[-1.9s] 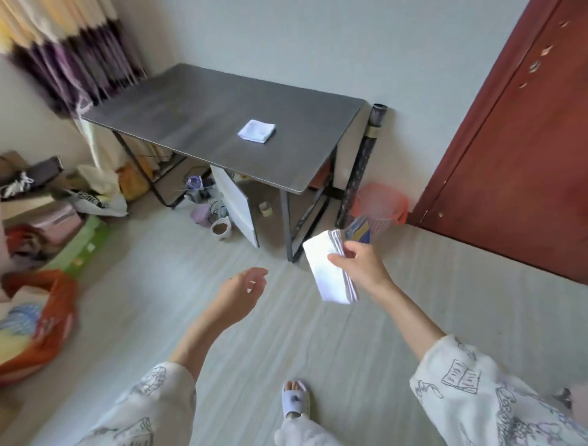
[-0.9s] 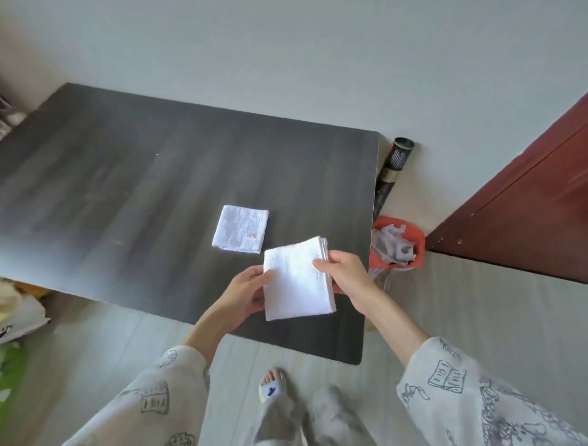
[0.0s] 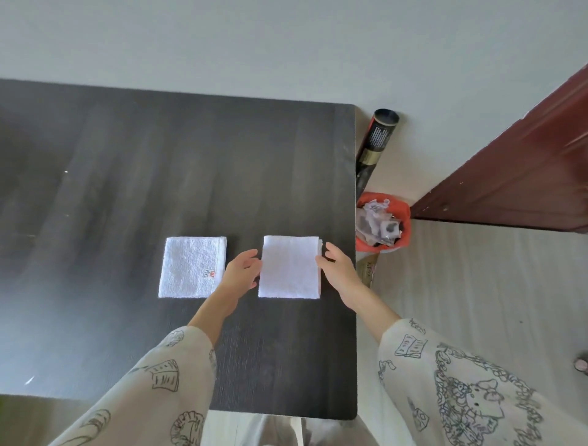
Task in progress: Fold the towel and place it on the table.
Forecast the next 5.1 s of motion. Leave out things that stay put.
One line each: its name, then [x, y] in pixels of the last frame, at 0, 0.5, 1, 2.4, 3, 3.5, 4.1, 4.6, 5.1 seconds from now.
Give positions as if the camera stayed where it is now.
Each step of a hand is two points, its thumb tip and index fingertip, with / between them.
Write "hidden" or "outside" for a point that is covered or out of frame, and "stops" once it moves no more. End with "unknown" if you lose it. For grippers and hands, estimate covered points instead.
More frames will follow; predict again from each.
white square towel: [290, 267] [303, 293] hidden hidden hidden hidden hidden hidden hidden
left hand: [261, 263]/[257, 251] [370, 353]/[374, 337] outside outside outside unknown
right hand: [318, 256]/[323, 242] [437, 393]/[432, 379] outside unknown

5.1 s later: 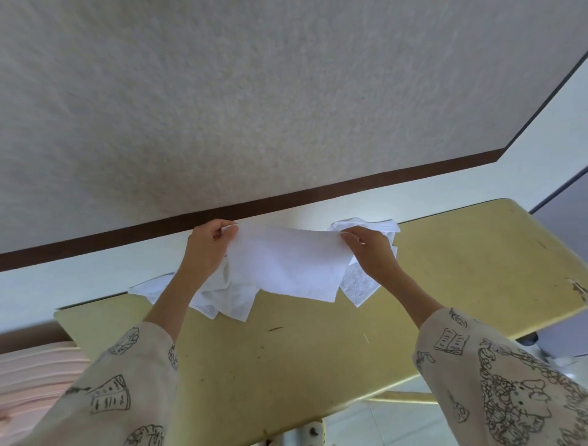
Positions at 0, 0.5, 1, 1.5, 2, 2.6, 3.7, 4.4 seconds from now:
white square towel: [289, 261] [302, 311] [305, 325] [303, 318] [303, 317] [301, 317] [295, 321] [315, 308]
left hand: [233, 225]/[236, 225] [257, 327]/[255, 331] [256, 331]/[256, 331] [255, 320]/[254, 322] [254, 318]/[253, 320] [256, 318]/[248, 310] [259, 332]/[252, 339] [282, 302]/[282, 305]
right hand: [346, 232]/[338, 233] [354, 319]/[356, 325] [345, 310]/[343, 312] [338, 299]/[337, 302] [339, 298]/[339, 301] [335, 297]/[335, 288] [315, 329]/[319, 307] [342, 317]/[333, 314]

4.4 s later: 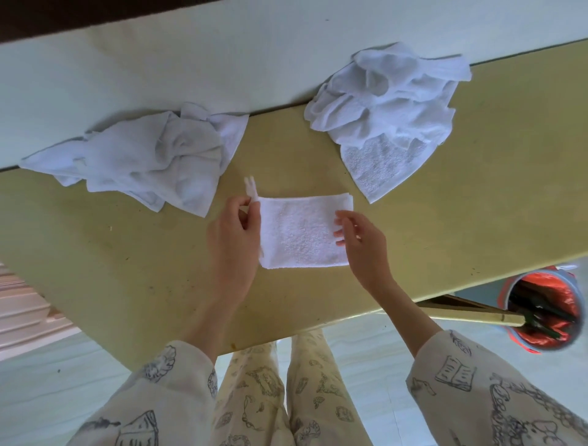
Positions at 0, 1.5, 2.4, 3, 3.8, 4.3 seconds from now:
white square towel: [299, 230] [323, 229] [324, 229] [319, 229] [313, 241] [302, 261]
left hand: [253, 199]/[253, 202] [312, 241]/[310, 211] [317, 240]/[314, 211] [314, 243]/[298, 207] [308, 255]/[290, 221] [275, 268]/[271, 244]
right hand: [348, 221]/[335, 215] [349, 209]/[352, 213] [364, 214]/[366, 197] [338, 227]/[350, 199] [329, 230]/[337, 239] [317, 251]/[320, 254]

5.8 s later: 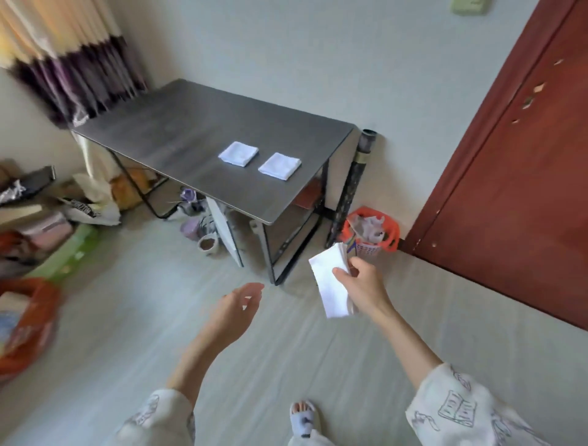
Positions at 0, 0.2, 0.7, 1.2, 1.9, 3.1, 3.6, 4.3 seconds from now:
white square towel: [331, 280] [282, 226] [198, 164] [201, 142] [235, 140] [231, 129] hidden hidden
left hand: [257, 293]/[265, 285] [222, 249]/[229, 246] [188, 175]/[196, 184] [199, 141]/[192, 147] [232, 140]/[230, 145] [239, 130]/[244, 131] [272, 219]/[285, 225] outside
right hand: [336, 271]/[345, 279] [285, 220]/[292, 228] [204, 160]/[211, 169] [221, 139]/[219, 146] [252, 145]/[253, 149] [258, 147]/[264, 153] [262, 253]/[266, 255] outside

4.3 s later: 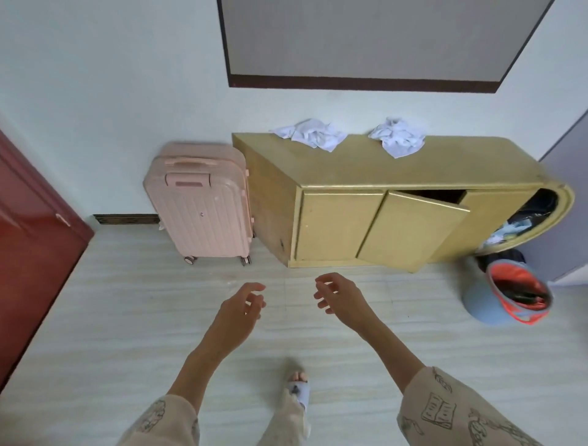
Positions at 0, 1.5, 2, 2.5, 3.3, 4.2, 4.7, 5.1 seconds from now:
white square towel: hidden [319, 129] [329, 108] [365, 105] [375, 109] [371, 139] [366, 160] [365, 164]
left hand: [259, 295]/[267, 290] [294, 130]/[296, 134] [321, 120]/[322, 109] [365, 95]/[367, 95] [370, 91]/[368, 93] [348, 143]/[348, 141] [343, 149]/[342, 152] [341, 152]/[339, 155]
right hand: [319, 283]/[314, 283] [321, 127]/[323, 131] [338, 99]/[335, 100] [367, 108]/[370, 105] [392, 108]/[388, 112] [396, 143]/[394, 149] [389, 154]/[387, 157] [387, 157]/[388, 160]

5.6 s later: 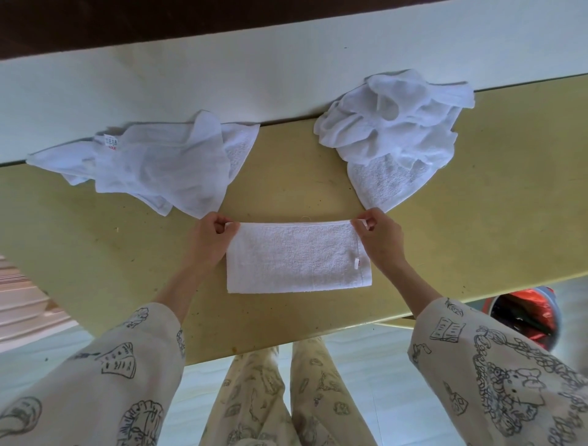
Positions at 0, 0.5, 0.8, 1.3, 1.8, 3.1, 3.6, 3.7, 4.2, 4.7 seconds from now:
white square towel: [299, 257] [298, 257] [299, 256] [295, 256] [293, 255] [331, 253] [330, 249] [330, 250] [334, 249] [335, 251]
left hand: [236, 221]/[232, 224] [237, 242]/[225, 225] [292, 254]/[292, 228] [229, 244]/[217, 221] [240, 244]/[225, 249] [314, 228]/[305, 230] [360, 232]/[351, 234] [365, 233]/[356, 234] [346, 245]/[351, 237] [321, 266]/[326, 248]
right hand: [356, 220]/[358, 221] [355, 227]/[362, 213] [316, 248]/[325, 223] [319, 248]/[329, 219] [320, 248]/[329, 219] [378, 251]/[366, 243] [372, 250]/[360, 245] [372, 249]/[359, 245] [362, 244]/[359, 242] [366, 244]/[363, 241]

